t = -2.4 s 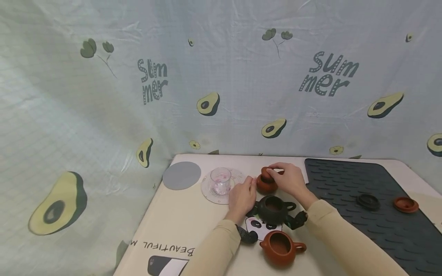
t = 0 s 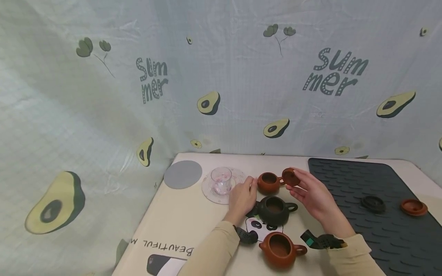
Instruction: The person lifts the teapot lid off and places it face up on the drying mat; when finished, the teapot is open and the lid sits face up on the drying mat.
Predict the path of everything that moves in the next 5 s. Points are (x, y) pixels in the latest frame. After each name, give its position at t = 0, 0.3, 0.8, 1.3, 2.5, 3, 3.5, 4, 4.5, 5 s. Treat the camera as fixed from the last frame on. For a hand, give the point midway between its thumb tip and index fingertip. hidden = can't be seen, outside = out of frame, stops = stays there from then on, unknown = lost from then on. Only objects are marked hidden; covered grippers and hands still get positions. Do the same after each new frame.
small reddish-brown teapot lid: (291, 177) (292, 177) (295, 177) (300, 176) (311, 176) (316, 178) (321, 179) (325, 181) (329, 185) (334, 191)
right hand: (289, 171) (291, 172) (294, 171) (296, 173) (299, 173) (303, 174) (310, 176) (311, 179) (318, 183) (328, 191)

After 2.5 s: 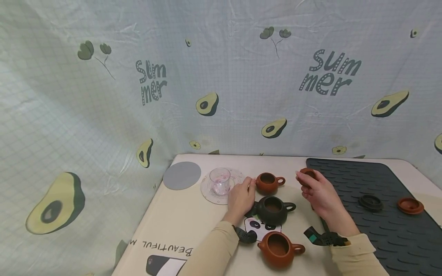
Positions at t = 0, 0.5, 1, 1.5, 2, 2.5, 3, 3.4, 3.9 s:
small reddish-brown teapot lid: (308, 175) (313, 176) (318, 177) (322, 179) (327, 183) (331, 190) (334, 196) (336, 196) (338, 195)
right hand: (297, 172) (301, 172) (307, 175) (309, 178) (316, 182) (326, 189) (328, 198) (330, 197) (333, 198)

